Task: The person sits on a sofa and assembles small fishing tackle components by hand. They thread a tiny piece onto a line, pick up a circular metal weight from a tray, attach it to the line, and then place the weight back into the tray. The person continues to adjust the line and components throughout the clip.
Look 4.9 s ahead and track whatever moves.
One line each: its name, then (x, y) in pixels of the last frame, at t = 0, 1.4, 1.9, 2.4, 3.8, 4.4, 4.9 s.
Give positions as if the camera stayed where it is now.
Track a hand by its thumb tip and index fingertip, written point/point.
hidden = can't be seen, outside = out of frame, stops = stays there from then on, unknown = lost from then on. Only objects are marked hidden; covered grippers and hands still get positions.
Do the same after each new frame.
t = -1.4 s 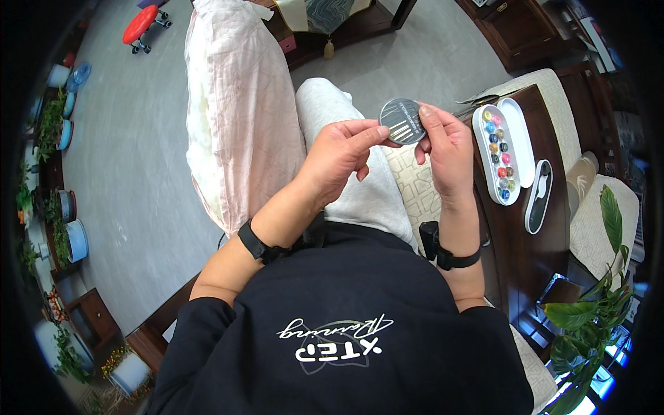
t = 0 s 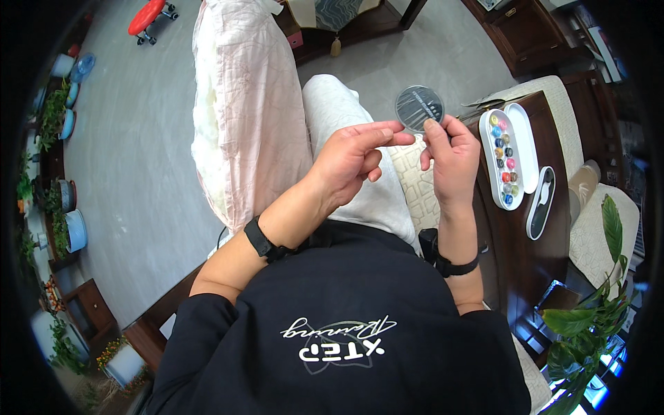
round needle case: (419, 109) (401, 120) (413, 128) (403, 143) (417, 126) stops
left hand: (386, 130)/(399, 128) (401, 137)/(382, 100) (397, 132)/(413, 111) (378, 141)/(409, 135) (413, 144)/(411, 110) (407, 142)/(404, 100) (413, 148)/(407, 98)
right hand: (426, 121)/(421, 125) (419, 124)/(411, 136) (403, 151)/(419, 104) (395, 178)/(400, 113) (418, 164)/(419, 101) (415, 157)/(417, 102) (417, 159)/(424, 103)

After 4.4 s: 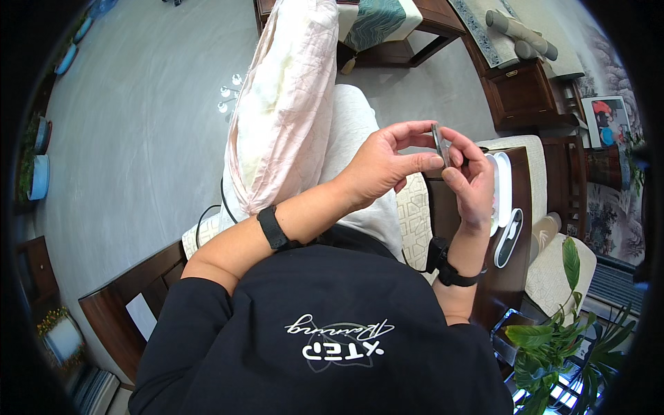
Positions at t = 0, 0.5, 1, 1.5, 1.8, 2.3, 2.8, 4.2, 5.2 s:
round needle case: (441, 146) (444, 148) (457, 109) (462, 36) (462, 43) (461, 56) (461, 68) (448, 65) (431, 60)
left hand: (438, 160)/(435, 127) (442, 166)/(439, 126) (461, 130)/(445, 81) (471, 48)/(445, 18) (450, 37)/(453, 37) (466, 76)/(446, 32) (458, 102)/(447, 38) (442, 96)/(438, 31) (438, 90)/(414, 41)
right hand: (439, 174)/(445, 131) (439, 176)/(448, 134) (471, 138)/(455, 91) (498, 60)/(452, 24) (488, 66)/(457, 29) (486, 82)/(457, 45) (472, 90)/(453, 56) (465, 77)/(443, 71) (453, 62)/(437, 72)

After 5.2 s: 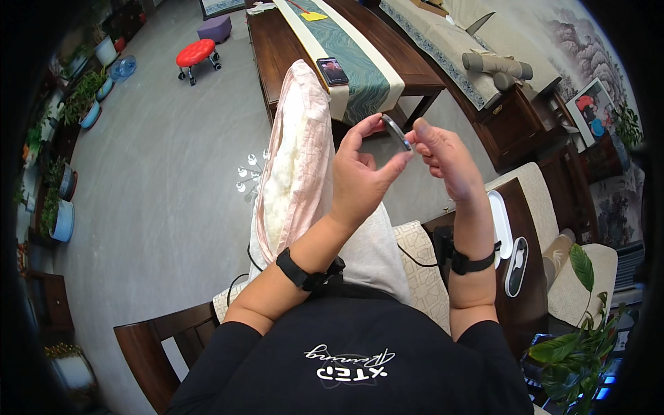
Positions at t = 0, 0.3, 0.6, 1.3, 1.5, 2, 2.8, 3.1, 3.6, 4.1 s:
round needle case: (396, 133) (394, 132) (397, 137) (401, 141) (400, 142) (399, 146) (402, 156) (405, 159) stops
left hand: (405, 156)/(381, 120) (402, 149)/(386, 124) (403, 154)/(388, 127) (407, 173)/(387, 124) (405, 172)/(384, 125) (404, 173)/(384, 129) (401, 180)/(390, 133) (402, 181)/(395, 138) stops
right hand: (412, 130)/(405, 140) (411, 148)/(399, 130) (411, 154)/(399, 129) (406, 160)/(406, 138) (400, 164)/(412, 137) (398, 166)/(415, 136) (412, 177)/(415, 142) (415, 180)/(416, 144) (416, 183)/(417, 146) (422, 174)/(420, 147)

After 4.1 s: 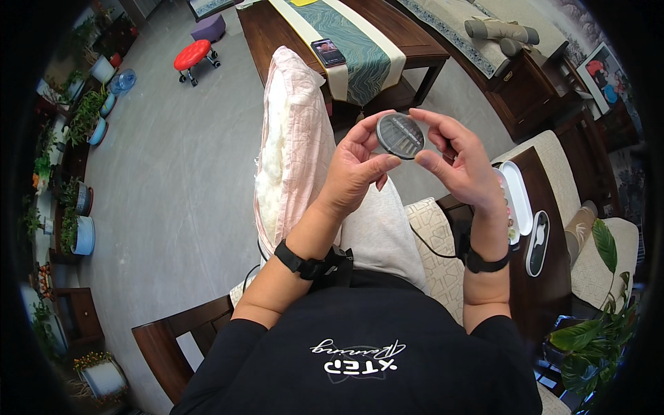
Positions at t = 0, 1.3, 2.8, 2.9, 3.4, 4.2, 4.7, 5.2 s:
round needle case: (400, 136) (390, 163) (378, 182) stops
thin sewing needles: hidden (388, 181) (369, 197) (370, 197) (374, 197) (370, 199) stops
left hand: (398, 157)/(390, 112) (381, 182)/(398, 188) (366, 194)/(374, 203) (367, 195)/(375, 202) (368, 197)/(378, 203) (363, 196)/(373, 199) stops
right hand: (418, 148)/(415, 118) (402, 157)/(403, 173) (390, 180)/(385, 191) stops

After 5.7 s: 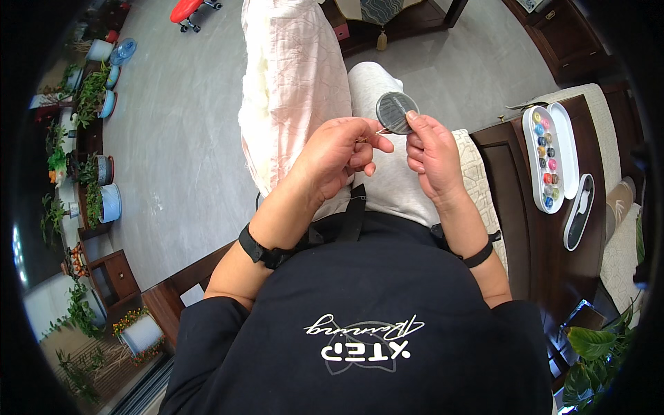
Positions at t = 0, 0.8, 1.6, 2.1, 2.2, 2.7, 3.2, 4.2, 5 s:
left hand: (373, 123)/(386, 135) (378, 138)/(391, 139) (376, 123)/(378, 131) (377, 122)/(383, 127) (378, 122)/(385, 128) (385, 128)/(392, 138) stops

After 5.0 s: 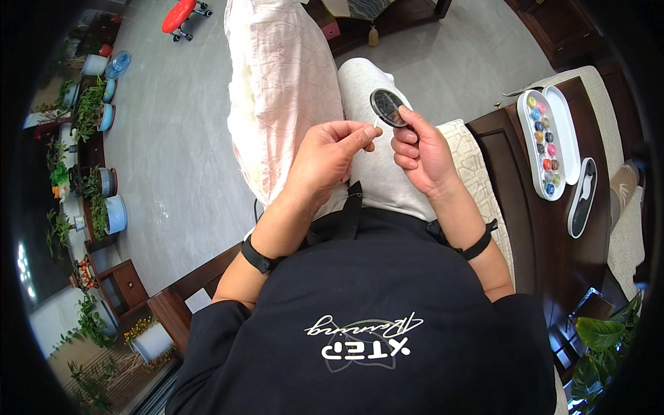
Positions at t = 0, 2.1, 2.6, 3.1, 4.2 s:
round needle case: (390, 108) (390, 109) (386, 110) (380, 113) (377, 116)
thin sewing needles: (376, 122) (370, 118) (374, 116) (377, 112) (375, 107)
left hand: (373, 127)/(378, 136) (366, 118)/(367, 127) (369, 120)/(368, 126) (371, 117)/(366, 122) (367, 109)/(358, 110)
right hand: (405, 108)/(404, 121) (404, 109)/(406, 122) (402, 109)/(401, 122) (397, 112)/(396, 126) (387, 117)/(396, 132)

